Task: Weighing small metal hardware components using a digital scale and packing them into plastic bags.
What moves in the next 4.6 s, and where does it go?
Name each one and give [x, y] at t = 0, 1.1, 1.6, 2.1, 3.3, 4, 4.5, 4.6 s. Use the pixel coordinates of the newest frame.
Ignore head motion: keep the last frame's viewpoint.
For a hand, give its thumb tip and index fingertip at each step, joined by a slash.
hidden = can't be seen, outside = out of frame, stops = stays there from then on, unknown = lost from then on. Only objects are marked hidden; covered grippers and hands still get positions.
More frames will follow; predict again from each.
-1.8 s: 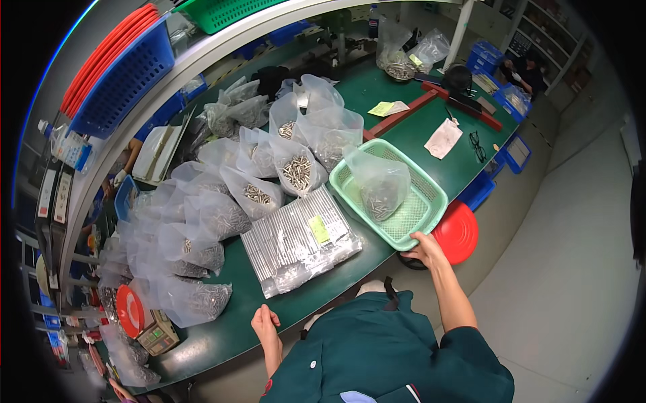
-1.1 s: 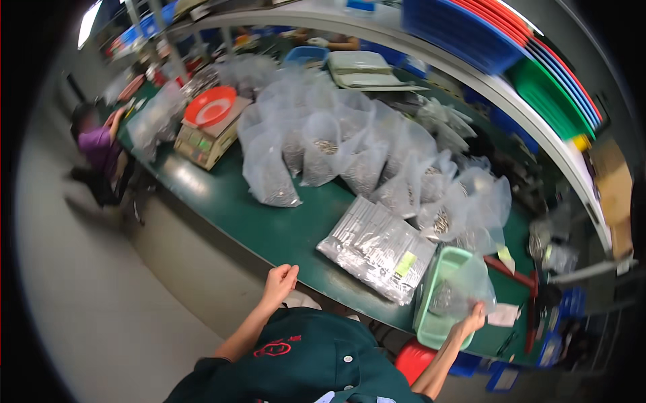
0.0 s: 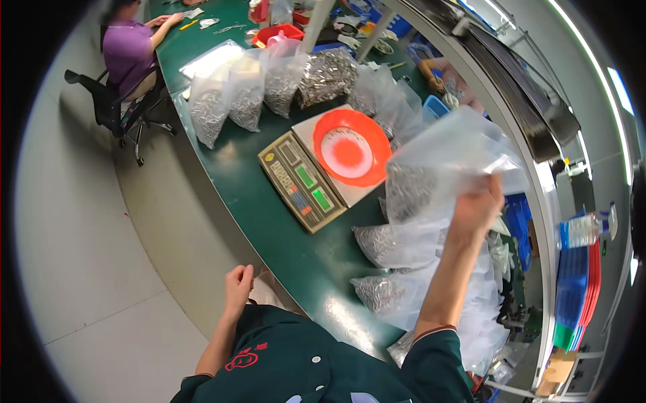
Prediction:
clear bag of small metal parts: [442, 171] [364, 132] [364, 131] [365, 132] [382, 200] outside [434, 386] [433, 383]
left hand: [248, 267]/[247, 283] [237, 241]/[236, 257] unknown
right hand: [492, 173]/[486, 158] [399, 130]/[419, 124] [394, 130]/[416, 123] [385, 139]/[406, 128] [451, 208]/[427, 222] outside [455, 395]/[449, 394] [454, 395]/[448, 391]

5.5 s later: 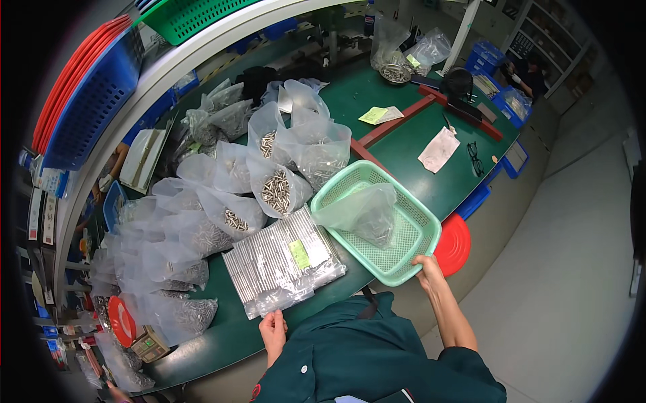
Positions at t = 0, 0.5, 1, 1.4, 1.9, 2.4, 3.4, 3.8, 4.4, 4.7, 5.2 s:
clear bag of small metal parts: [365, 215] [413, 193] [424, 157] [415, 155] stops
light green plastic basket: [376, 223] [418, 207] [432, 166] [424, 163] stops
few empty clear plastic bags: hidden [362, 215] [362, 215] [362, 215] [362, 215] [363, 212] [365, 214] [364, 213] [364, 213] [365, 215] [446, 267]
left hand: [275, 312]/[279, 325] [287, 313]/[289, 326] [287, 316]/[290, 330] [286, 317]/[289, 331] [289, 315]/[291, 329] [294, 312]/[294, 325] [296, 306]/[295, 320] [304, 303]/[300, 316] [319, 301]/[318, 312] [364, 244]/[382, 259] [366, 242]/[383, 267]
right hand: [411, 262]/[408, 250] [452, 258]/[451, 240] [463, 200]/[460, 193] [450, 195]/[447, 191] [403, 247]/[404, 243] [377, 234]/[374, 231] [390, 229]/[391, 225] [374, 237]/[396, 217] [383, 231]/[383, 238] [383, 244]/[393, 235] [459, 283]/[476, 266]

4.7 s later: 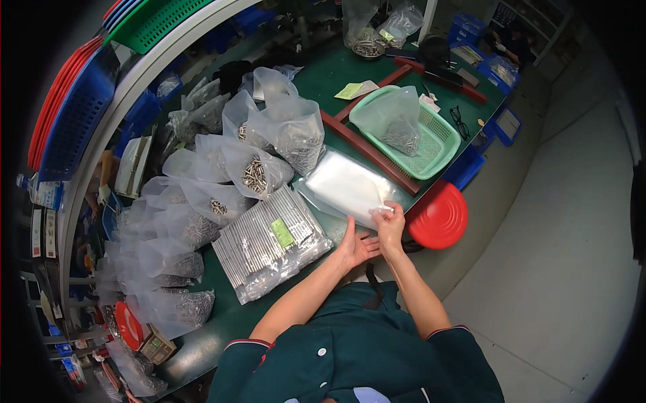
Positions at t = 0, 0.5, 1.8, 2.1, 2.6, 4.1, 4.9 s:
few empty clear plastic bags: [350, 186] [430, 228] [301, 221] [243, 253] [164, 351] [110, 372] [110, 372]
left hand: [352, 217]/[373, 232] [353, 214]/[375, 239] [263, 262]/[278, 252] [221, 287]/[235, 274] [173, 369]/[169, 357] [177, 387]/[177, 385] [176, 384]/[176, 381]
right hand: [371, 215]/[381, 205] [448, 246]/[467, 226] [368, 201]/[369, 200] [297, 218]/[300, 216] [185, 330]/[189, 331] [160, 358]/[146, 345] [159, 356]/[156, 345]

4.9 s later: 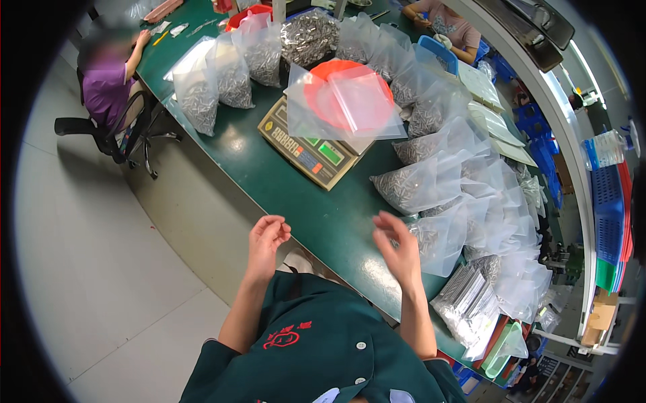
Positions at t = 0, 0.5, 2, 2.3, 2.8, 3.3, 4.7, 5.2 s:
few empty clear plastic bags: [345, 104] [354, 101] outside outside [464, 398] [467, 383] [483, 337] [483, 337]
left hand: [274, 220]/[280, 219] [315, 130]/[311, 129] [424, 375]/[429, 363] [442, 379]/[445, 373] [465, 361]/[472, 358] [474, 359]/[476, 358] [414, 377]/[415, 374] [440, 391]/[451, 378]
right hand: [374, 229]/[380, 212] [389, 123]/[383, 138] [402, 394]/[403, 387] [408, 402]/[408, 400] [440, 398]/[436, 397] [444, 385]/[442, 384] [447, 374]/[443, 377] [433, 363]/[428, 346]

